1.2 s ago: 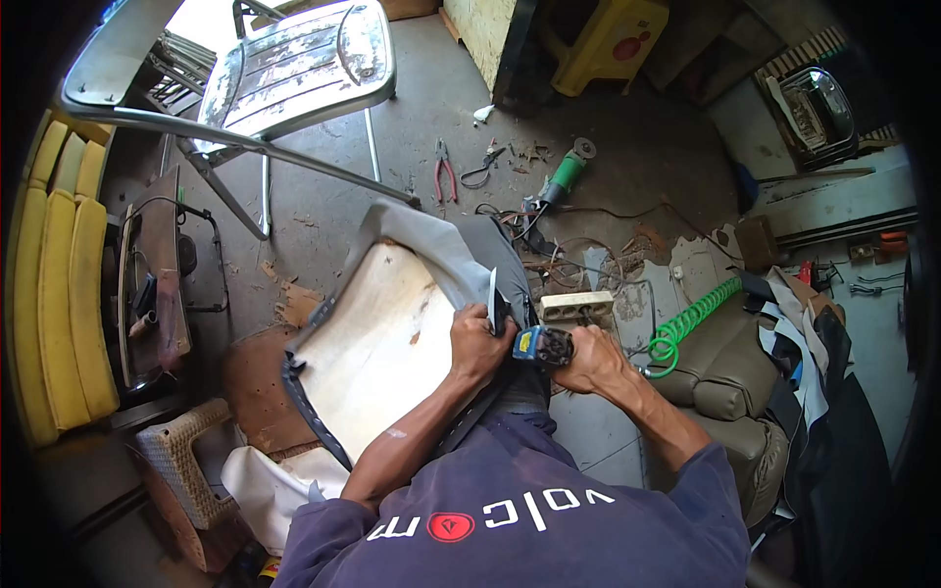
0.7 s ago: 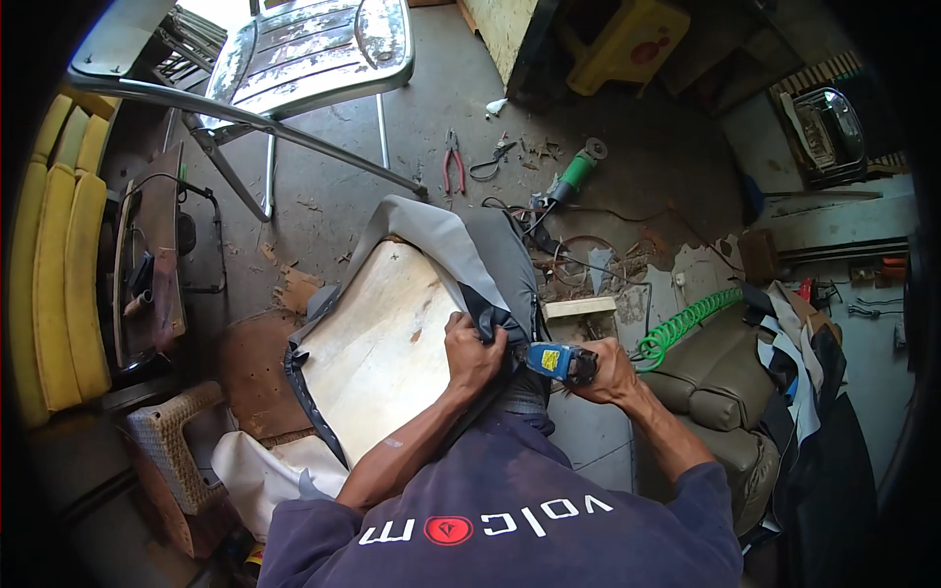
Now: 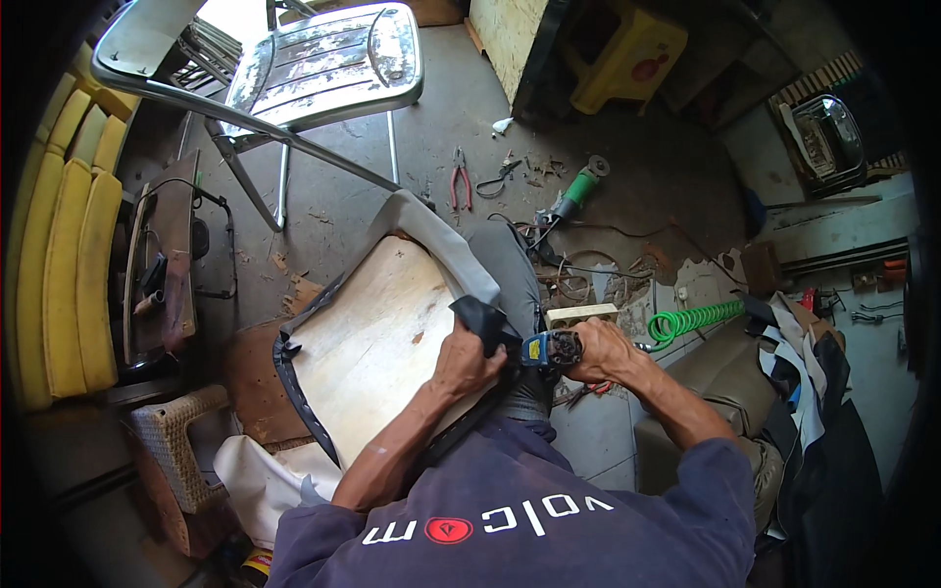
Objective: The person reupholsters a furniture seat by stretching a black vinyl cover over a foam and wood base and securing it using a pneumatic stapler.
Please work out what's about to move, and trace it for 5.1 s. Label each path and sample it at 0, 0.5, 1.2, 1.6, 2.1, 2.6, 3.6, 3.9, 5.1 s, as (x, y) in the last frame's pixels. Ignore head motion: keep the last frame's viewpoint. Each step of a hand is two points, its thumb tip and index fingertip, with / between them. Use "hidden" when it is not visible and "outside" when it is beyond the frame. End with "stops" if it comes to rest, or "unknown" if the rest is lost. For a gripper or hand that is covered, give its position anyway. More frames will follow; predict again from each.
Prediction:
wooden seat with black vinyl cover: (390, 331) (400, 339) (403, 331) (408, 332) (401, 337) (401, 340) (399, 339) (399, 337) (432, 295)
blue pneumatic stapler: (550, 350) (548, 367) (557, 372) (558, 373) (547, 361) (541, 342) (525, 306) (519, 288) (574, 338)
green coiled air hose: (691, 318) (697, 325) (697, 333) (693, 336) (690, 315) (685, 304) (674, 285) (676, 284) (689, 344)
left hand: (502, 351)/(493, 321) (500, 316)/(535, 294) (492, 389)/(502, 381) (495, 371)/(491, 372) (499, 367)/(489, 373) (500, 365)/(492, 369) (498, 363)/(487, 367) (491, 359)/(487, 355) (523, 310)/(526, 295)
right hand: (559, 364)/(573, 352) (557, 376)/(562, 365) (566, 385)/(569, 373) (570, 380)/(573, 371) (572, 367)/(572, 355) (565, 348)/(571, 337) (547, 311)/(552, 298) (541, 297)/(546, 283) (567, 352)/(578, 336)

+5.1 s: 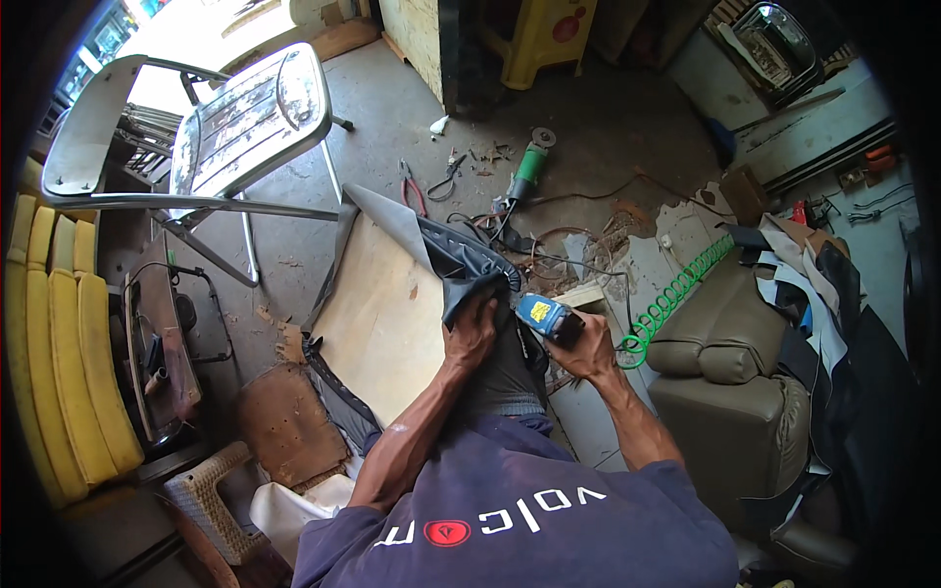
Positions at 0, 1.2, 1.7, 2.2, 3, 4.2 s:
wooden seat with black vinyl cover: (400, 309) (391, 301) (374, 324) (289, 240) (357, 366) (374, 366)
blue pneumatic stapler: (547, 318) (530, 336) (562, 345) (562, 380) hidden hidden
green coiled air hose: (672, 295) (658, 314) (670, 300) (690, 310) stops
left hand: (493, 301)/(493, 285) (495, 303)/(497, 288) (457, 279)/(454, 271) (165, 410)/(165, 372) (299, 293)/(344, 233) (382, 311)/(366, 238)
right hand: (544, 334)/(553, 314) (527, 358)/(539, 352) (559, 358)/(565, 337) (550, 300)/(546, 292) (455, 278)/(417, 237) (430, 300)/(409, 239)

